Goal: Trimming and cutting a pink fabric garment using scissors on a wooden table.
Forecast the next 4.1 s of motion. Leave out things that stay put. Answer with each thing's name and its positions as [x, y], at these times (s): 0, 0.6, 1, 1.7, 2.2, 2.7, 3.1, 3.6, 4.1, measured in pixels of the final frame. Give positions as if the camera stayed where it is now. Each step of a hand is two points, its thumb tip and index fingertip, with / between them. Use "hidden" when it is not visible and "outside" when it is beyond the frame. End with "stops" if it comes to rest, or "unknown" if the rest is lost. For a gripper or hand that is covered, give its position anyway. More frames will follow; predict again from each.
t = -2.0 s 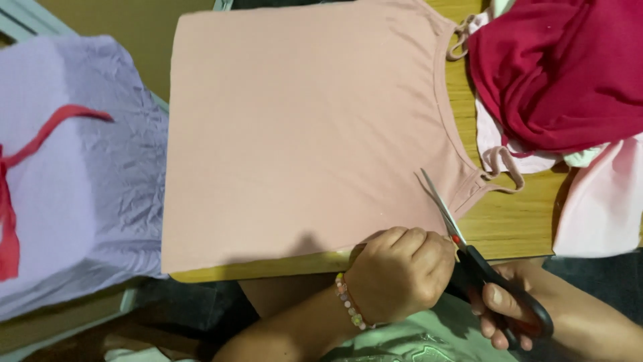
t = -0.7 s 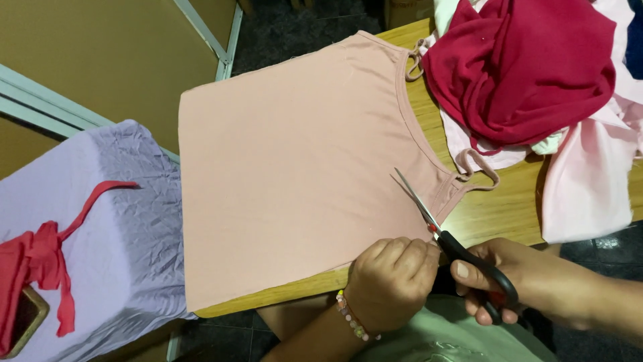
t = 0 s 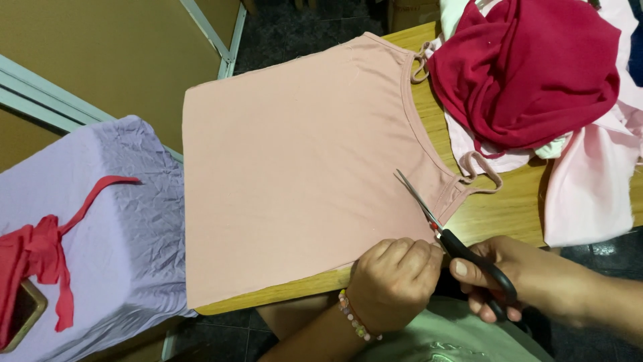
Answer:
dusty pink camisole top: [309, 169] [306, 171] [305, 171] [304, 173] [303, 175] [304, 175] [308, 181] [315, 212] [322, 185]
scissors with black and red handles: [449, 240] [444, 230] [440, 221] [437, 212] [448, 229] [559, 84] [530, 76] [521, 65] [521, 65]
left hand: [436, 254]/[436, 251] [436, 254]/[428, 266] [430, 256]/[427, 269] [436, 254]/[433, 263] [435, 256]/[431, 267] [347, 259]/[318, 187] [356, 295]/[339, 216] [264, 325]/[291, 302] [200, 252]/[213, 258]
right hand: [447, 263]/[470, 295] [441, 251]/[467, 282] [437, 241]/[467, 277] [433, 230]/[463, 268] [445, 248]/[472, 282] [565, 139]/[570, 106] [575, 107]/[570, 80] [494, 291]/[469, 274] [494, 193]/[487, 186]

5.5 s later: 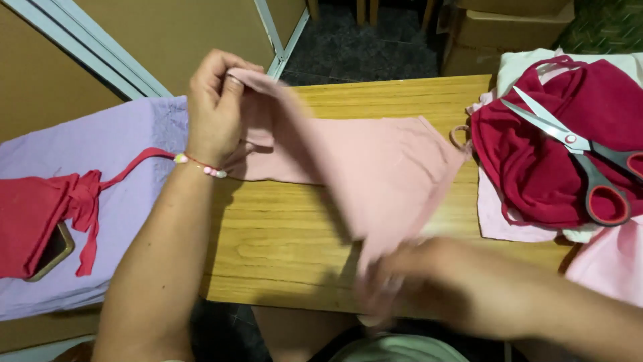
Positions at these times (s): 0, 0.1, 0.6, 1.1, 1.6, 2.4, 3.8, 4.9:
dusty pink camisole top: [357, 173] [341, 182] [340, 178] [354, 176] [362, 187] [359, 171] [361, 176] [351, 175]
scissors with black and red handles: [581, 147] [581, 147] [581, 147] [581, 147] [581, 147] [581, 147] [618, 133] hidden
left hand: [240, 68]/[251, 73] [239, 105]/[259, 100] [363, 188]/[366, 135] [328, 179]/[325, 131] [324, 166]/[334, 160] [310, 224]/[286, 163] [459, 290]/[448, 278] [434, 259]/[433, 268]
right hand: [381, 305]/[373, 317] [393, 290]/[364, 273] [419, 240]/[430, 232] [411, 210]/[397, 178] [402, 180]/[392, 159] [422, 250]/[418, 178] [634, 198]/[599, 172] [509, 275]/[488, 285]

